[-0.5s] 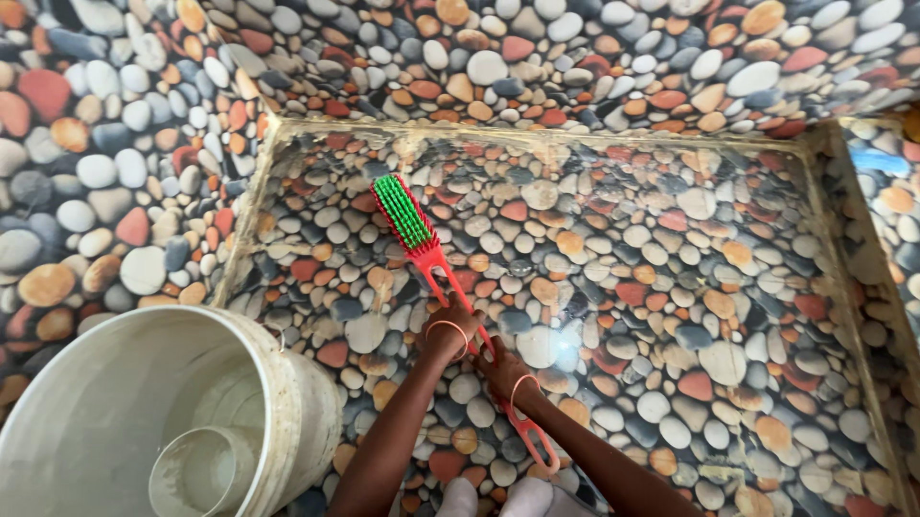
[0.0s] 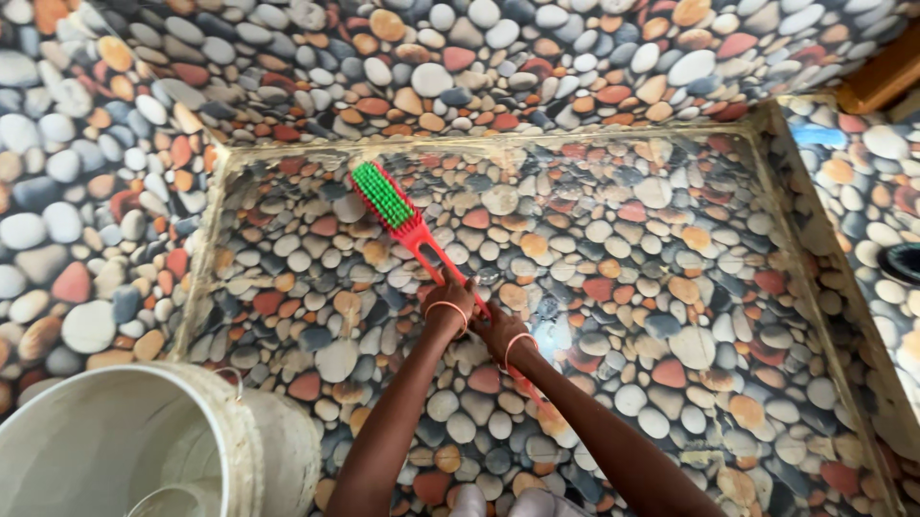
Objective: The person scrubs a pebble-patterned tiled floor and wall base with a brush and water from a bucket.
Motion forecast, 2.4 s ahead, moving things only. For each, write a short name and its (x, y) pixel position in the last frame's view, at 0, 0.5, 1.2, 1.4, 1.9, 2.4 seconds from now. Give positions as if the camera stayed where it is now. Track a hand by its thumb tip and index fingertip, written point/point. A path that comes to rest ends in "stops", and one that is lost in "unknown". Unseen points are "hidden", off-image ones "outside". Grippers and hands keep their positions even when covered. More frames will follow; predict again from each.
red long-handled scrub brush with green bristles: (418, 240) (533, 208) (741, 249) (752, 266) (650, 243) (509, 252)
left hand: (473, 281)/(444, 273) (556, 292)/(549, 266) (731, 317)/(718, 297) (762, 331)/(741, 291) (666, 315)/(645, 280) (558, 309)/(526, 286)
right hand: (474, 322)/(486, 320) (556, 292)/(572, 298) (713, 328)/(715, 339) (710, 343)/(710, 356) (637, 348)/(649, 339) (557, 362)/(564, 338)

